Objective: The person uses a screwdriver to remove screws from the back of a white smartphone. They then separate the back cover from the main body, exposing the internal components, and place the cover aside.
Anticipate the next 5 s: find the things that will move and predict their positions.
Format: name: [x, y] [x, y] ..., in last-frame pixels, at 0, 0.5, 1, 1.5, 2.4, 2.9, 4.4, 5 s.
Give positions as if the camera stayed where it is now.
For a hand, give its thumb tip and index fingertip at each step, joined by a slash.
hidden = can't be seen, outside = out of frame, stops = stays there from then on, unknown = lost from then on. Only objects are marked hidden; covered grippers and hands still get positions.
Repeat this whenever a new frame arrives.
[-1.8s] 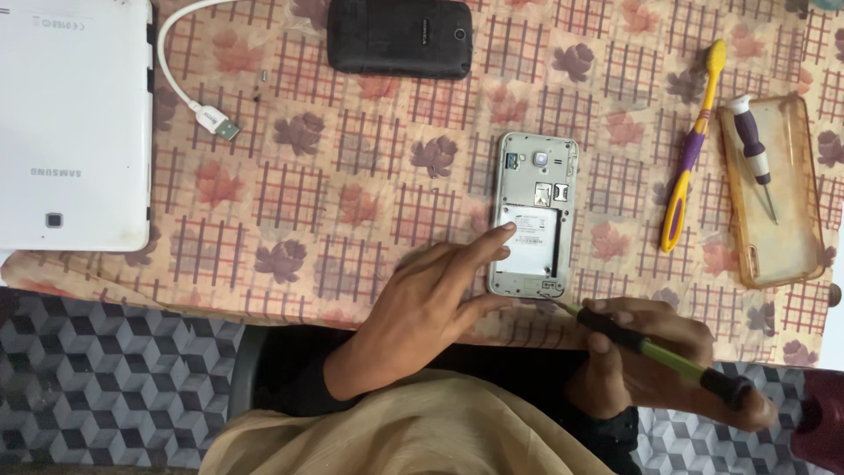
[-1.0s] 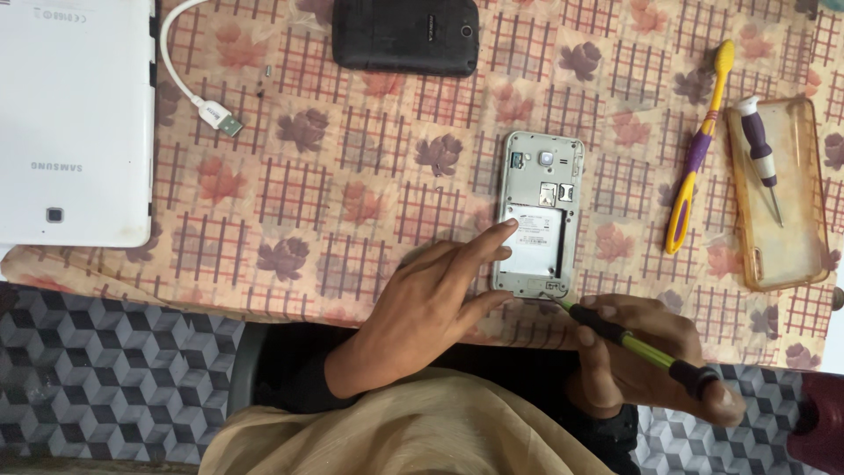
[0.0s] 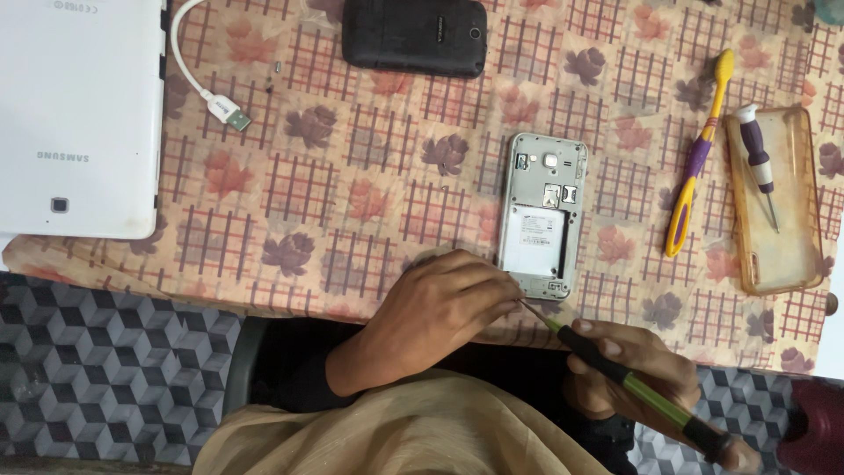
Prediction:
green and black screwdriver: [629, 380] [627, 381] [623, 377] [623, 377] [638, 350] [627, 311] [622, 317] [632, 310]
left hand: [507, 314]/[511, 295] [500, 309]/[513, 294] [494, 309]/[513, 290] [492, 310]/[516, 280] [511, 304]/[514, 264] [502, 259]/[505, 229] [421, 217]/[432, 196] [441, 213]/[433, 202]
right hand: [582, 359]/[627, 342] [583, 352]/[630, 342] [581, 358]/[610, 340] [598, 363]/[598, 342] [601, 341]/[728, 395] [608, 357]/[602, 296] [590, 318]/[702, 322] [583, 310]/[692, 338]

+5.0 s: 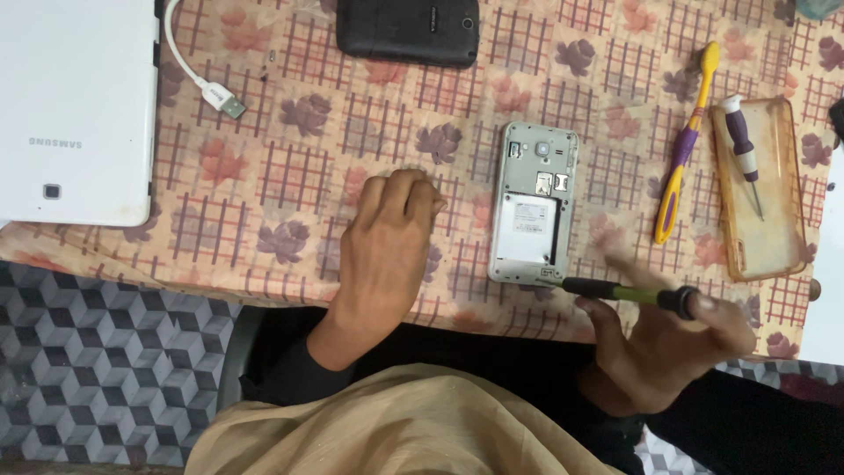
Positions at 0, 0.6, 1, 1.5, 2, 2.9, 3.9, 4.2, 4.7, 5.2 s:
green and black screwdriver: [618, 293] [614, 293] [628, 283] [665, 335] [632, 340] [666, 313] [631, 302] [628, 311] [634, 297] [637, 286]
left hand: [434, 203]/[427, 193] [429, 200]/[421, 191] [477, 227]/[469, 230] [511, 287]/[505, 264] [505, 286]/[506, 257] [508, 281]/[510, 233] [403, 211]/[419, 167] [405, 207]/[429, 174] [400, 200]/[412, 181] [471, 223]/[476, 214]
right hand: [572, 297]/[676, 313] [573, 300]/[681, 306] [587, 289]/[696, 298] [626, 308]/[772, 365] [587, 328]/[654, 314] [655, 295]/[761, 336] [604, 304]/[714, 311] [594, 309]/[704, 309] [582, 307]/[700, 304] [601, 295]/[716, 295]

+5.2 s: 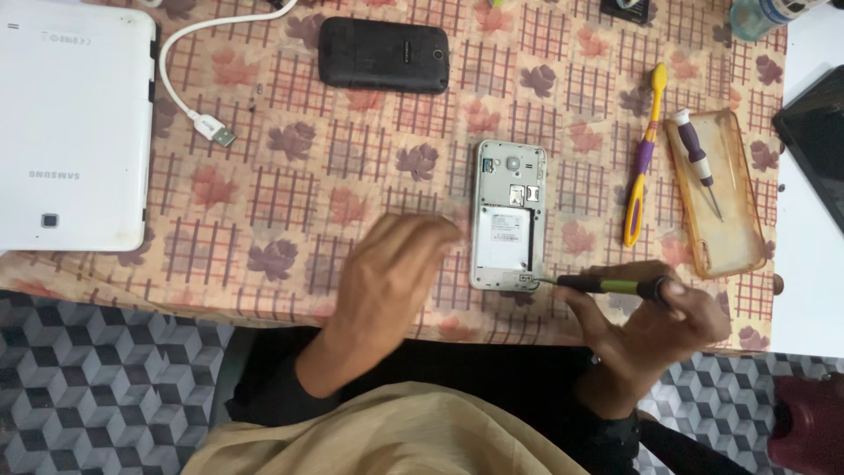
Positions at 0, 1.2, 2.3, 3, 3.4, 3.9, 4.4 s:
green and black screwdriver: [604, 285] [613, 297] [650, 328] [593, 340] [585, 325] [556, 310] [527, 296]
left hand: [448, 236]/[451, 227] [474, 275]/[479, 263] [479, 281]/[479, 261] [478, 288]/[479, 262] [478, 285]/[479, 240] [462, 269]/[468, 235] [394, 209]/[406, 169]
right hand: [574, 297]/[671, 286] [586, 298]/[681, 307] [605, 300]/[722, 347] [688, 365]/[587, 330] [643, 358]/[615, 304] [525, 309]/[611, 314] [499, 308]/[570, 287]

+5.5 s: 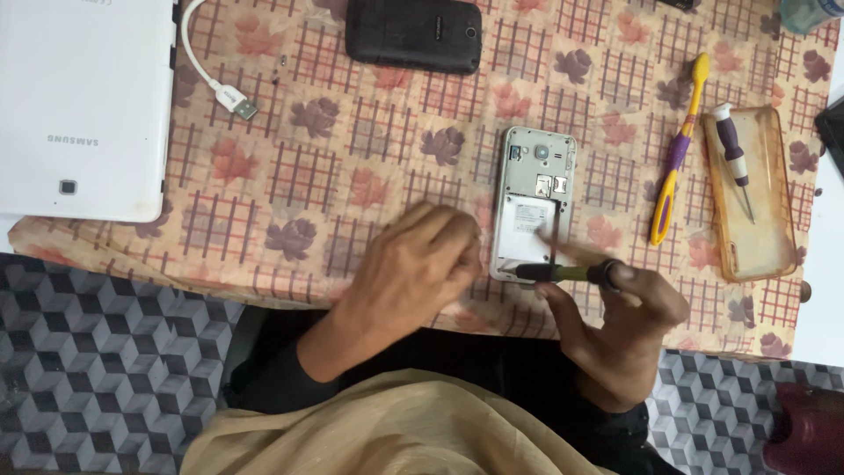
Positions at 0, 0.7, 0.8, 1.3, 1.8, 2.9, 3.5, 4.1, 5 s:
green and black screwdriver: [559, 273] [556, 289] [563, 280] [560, 285] [612, 283] [610, 316] [605, 312] stops
left hand: [467, 246]/[466, 241] [499, 264]/[485, 250] [498, 271]/[485, 247] [496, 277]/[487, 248] [495, 285]/[491, 257] [489, 286]/[499, 267] [480, 284]/[503, 259] [492, 286]/[500, 252] [486, 287]/[506, 251]
right hand: [531, 289]/[616, 272] [518, 294]/[617, 259] [518, 301]/[614, 278] [517, 293]/[628, 286] [558, 282]/[696, 285] [569, 318]/[703, 331] [569, 313]/[697, 326] [568, 301]/[692, 313] [567, 310]/[691, 327]

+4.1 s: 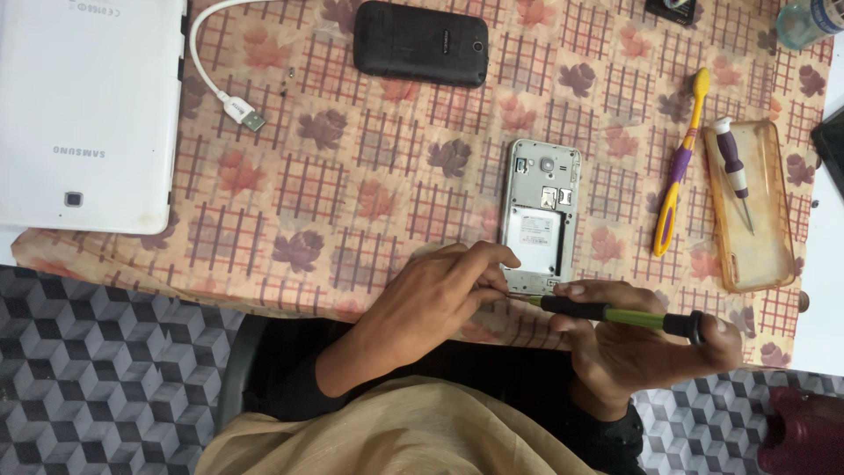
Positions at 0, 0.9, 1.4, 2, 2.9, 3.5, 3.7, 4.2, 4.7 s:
green and black screwdriver: [605, 313] [606, 315] [762, 188] [654, 123] [645, 132] [636, 133] [630, 133] [637, 122] [641, 129]
left hand: [497, 292]/[505, 258] [491, 293]/[510, 257] [512, 319]/[519, 265] [513, 318]/[515, 270] [512, 316]/[513, 269] [516, 314]/[511, 268] [516, 312]/[512, 268] [513, 312]/[512, 269] [501, 313]/[510, 274]
right hand: [572, 306]/[696, 318] [571, 315]/[696, 331] [743, 202]/[768, 182] [620, 137]/[720, 84] [613, 148]/[697, 103] [596, 139]/[684, 107] [604, 141]/[687, 102] [580, 152]/[704, 86] [604, 152]/[706, 97]

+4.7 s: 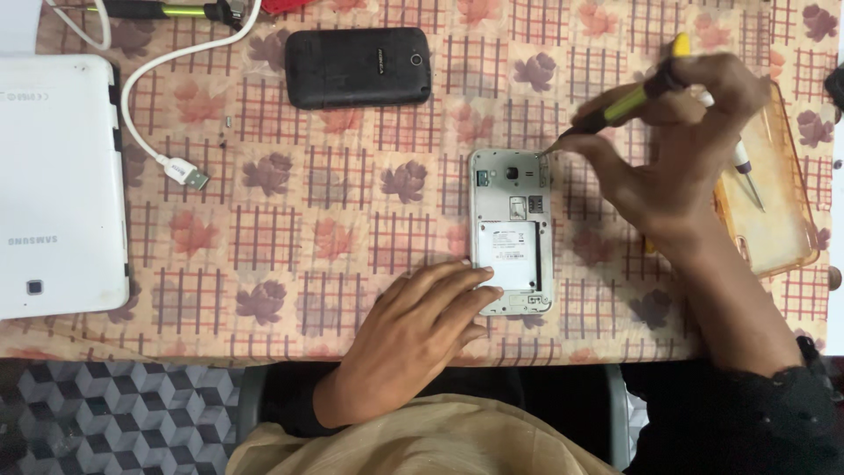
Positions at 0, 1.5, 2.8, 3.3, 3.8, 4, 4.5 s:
green and black screwdriver: [611, 112] [581, 126] [537, 291] [537, 290] [533, 290] [529, 295] [533, 298]
left hand: [481, 331]/[487, 289] [485, 331]/[486, 286] [465, 308]/[470, 276] [462, 320]/[473, 275] [457, 310]/[472, 273] stops
right hand: [579, 140]/[678, 68] [560, 145]/[629, 87] [520, 323]/[557, 275] [511, 310]/[551, 281] [507, 309]/[557, 284] [549, 307]/[527, 282] [551, 325]/[568, 301]

